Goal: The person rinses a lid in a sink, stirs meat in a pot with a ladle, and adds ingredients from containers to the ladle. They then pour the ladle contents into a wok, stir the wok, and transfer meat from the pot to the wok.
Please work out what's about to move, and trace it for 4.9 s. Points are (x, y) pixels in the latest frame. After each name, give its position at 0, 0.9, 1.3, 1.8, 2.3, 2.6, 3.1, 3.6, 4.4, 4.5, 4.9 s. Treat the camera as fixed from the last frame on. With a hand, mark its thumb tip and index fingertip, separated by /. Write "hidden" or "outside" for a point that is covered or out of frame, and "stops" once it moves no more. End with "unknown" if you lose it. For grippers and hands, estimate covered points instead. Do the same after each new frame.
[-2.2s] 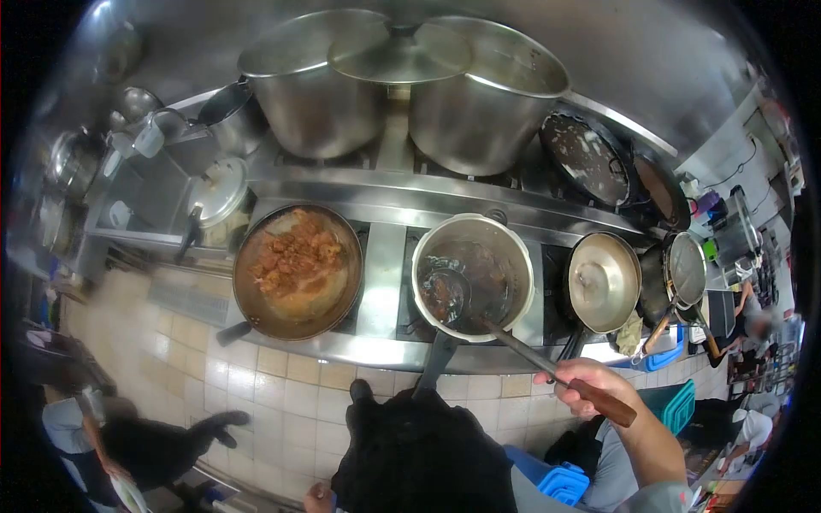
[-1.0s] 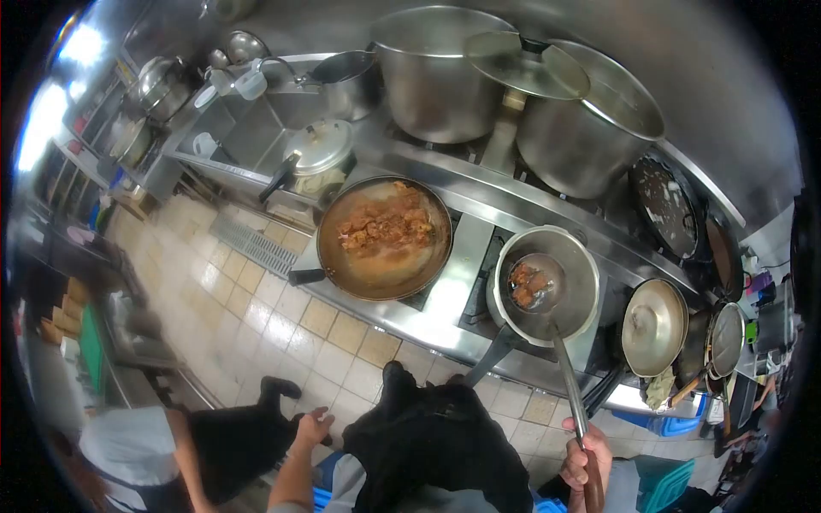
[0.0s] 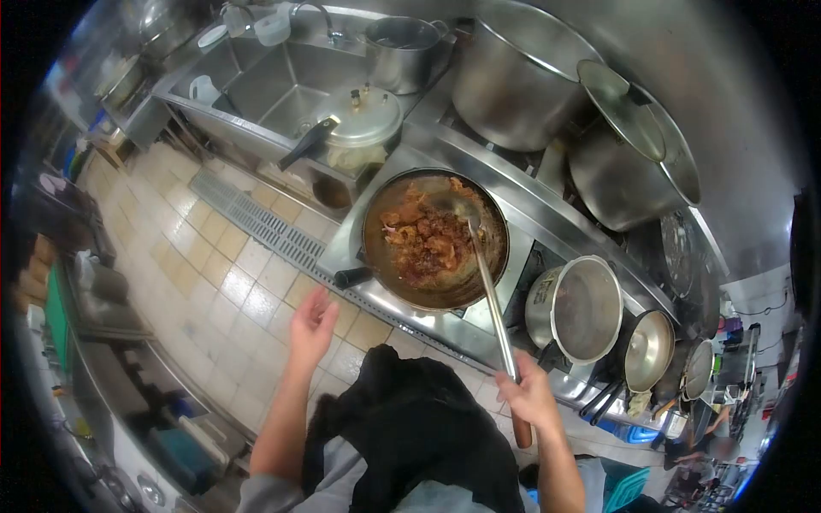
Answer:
long steel ladle with wooden handle: (490, 298) (478, 274) (464, 281) (453, 297) (491, 364) (487, 338) (623, 371) (607, 381) (603, 370) (603, 368) (604, 377)
left hand: (334, 302)/(323, 284) (356, 280)/(350, 260) (356, 280)/(349, 261) (360, 288)/(352, 272) (379, 302)/(361, 292) (380, 306)/(363, 287) (321, 364)/(305, 346) (321, 401)/(306, 389) (331, 425)/(322, 416) (330, 424)/(321, 414) (323, 420)/(318, 413)
right hand: (498, 371)/(503, 351) (491, 342)/(500, 319) (485, 349)/(493, 325) (489, 381)/(496, 356) (518, 449)/(524, 426) (506, 420)/(514, 398) (593, 445)/(598, 429) (599, 412)/(594, 413) (604, 393)/(590, 394) (605, 389)/(591, 389) (607, 408)/(592, 403)

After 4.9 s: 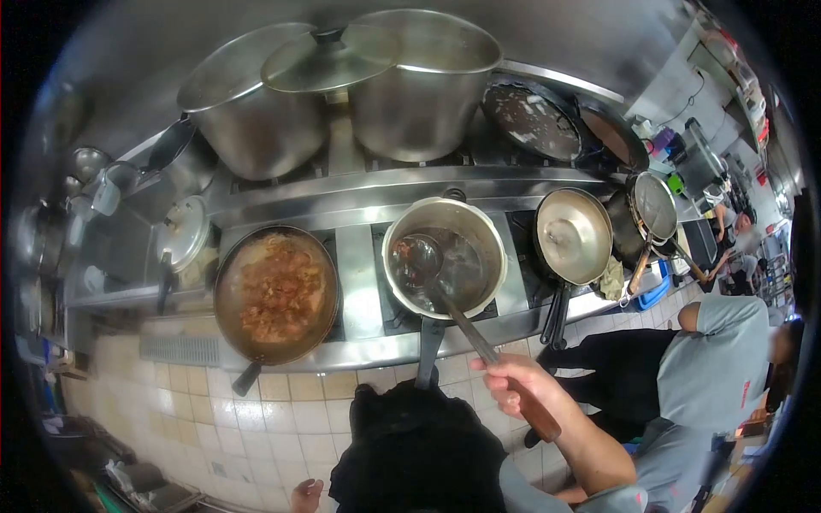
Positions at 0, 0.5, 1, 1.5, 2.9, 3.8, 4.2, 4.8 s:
long steel ladle with wooden handle: (468, 331) (479, 347) (479, 361) (476, 373) (333, 351) (519, 305) (515, 295) (480, 325)
left hand: (317, 482)/(313, 477) (322, 470)/(315, 468) (318, 460)/(312, 458) (314, 459)/(309, 457) (301, 478)/(298, 475) (322, 479)/(320, 478) (344, 482)/(347, 482) (337, 489)/(340, 490)
right hand: (493, 363)/(476, 364) (518, 410)/(500, 401) (510, 446)/(499, 427) (503, 454)/(494, 434) (372, 430)/(370, 410) (538, 342)/(538, 338) (558, 338)/(557, 333) (518, 343)/(507, 351)

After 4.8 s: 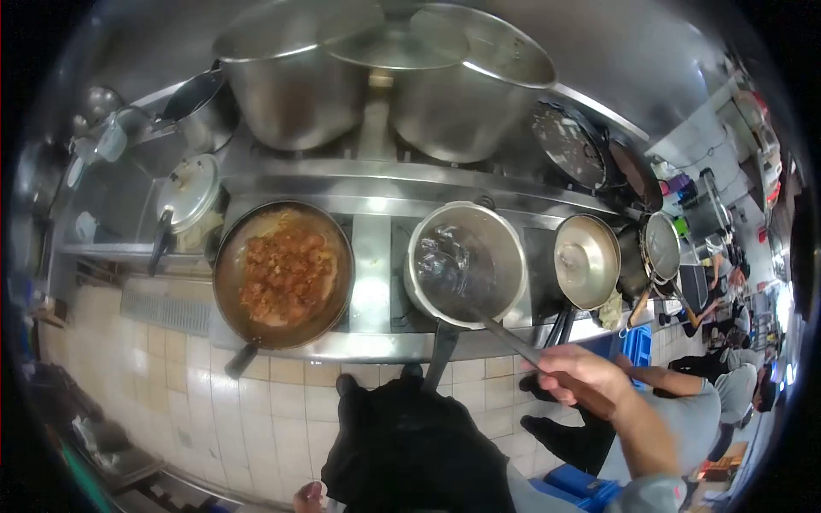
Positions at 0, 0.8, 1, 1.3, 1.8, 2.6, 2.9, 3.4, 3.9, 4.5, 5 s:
long steel ladle with wooden handle: (508, 339) (507, 347) (512, 348) (516, 345) (487, 345) (319, 338) (394, 343) (510, 351) (517, 302) (305, 296) (308, 307)
wok with black handle containing meat: (282, 274) (282, 274) (282, 274) (282, 274) (282, 274) (282, 274) (282, 274) (283, 275) (280, 269) (268, 271) (264, 273)
left hand: (317, 482)/(319, 483) (300, 464)/(297, 464) (304, 459)/(302, 460) (303, 456)/(302, 457) (291, 453)/(288, 451) (260, 457)/(260, 456) (232, 415)/(228, 406) (251, 360)/(236, 351) (238, 345)/(225, 341) (228, 352)/(219, 336) (222, 349)/(218, 337)
right hand: (544, 361)/(530, 367) (525, 391)/(508, 382) (529, 397)/(513, 384) (531, 401)/(515, 387) (530, 417)/(501, 402) (347, 400)/(343, 381) (436, 427)/(414, 403) (502, 429)/(503, 406) (491, 418)/(497, 398) (314, 365)/(321, 341) (327, 383)/(329, 356)

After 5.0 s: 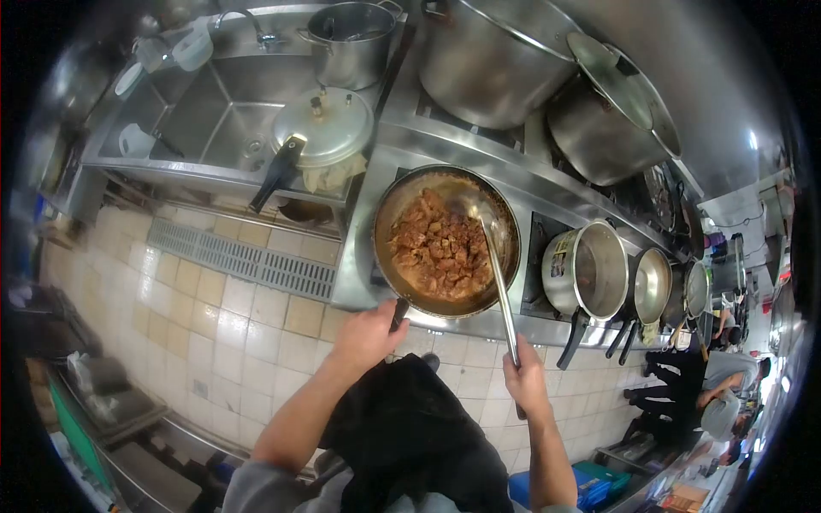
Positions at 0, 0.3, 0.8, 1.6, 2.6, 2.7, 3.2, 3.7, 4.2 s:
long steel ladle with wooden handle: (499, 285) (463, 286) (514, 350) (499, 321) (497, 281) (476, 276) (493, 282) (543, 304) (490, 343)
left hand: (404, 319)/(392, 304) (406, 320)/(394, 303) (406, 320)/(394, 303) (406, 327)/(393, 298) (370, 352)/(348, 313) (366, 355)/(344, 317) (393, 351)/(369, 307) (407, 322)/(392, 296) (339, 382)/(311, 348)
right hand: (508, 356)/(515, 332) (502, 361)/(507, 334) (552, 441)/(559, 414) (520, 406)/(529, 380) (512, 367)/(520, 343) (507, 365)/(514, 340) (502, 356)/(509, 333) (533, 393)/(542, 377) (522, 399)/(525, 382)

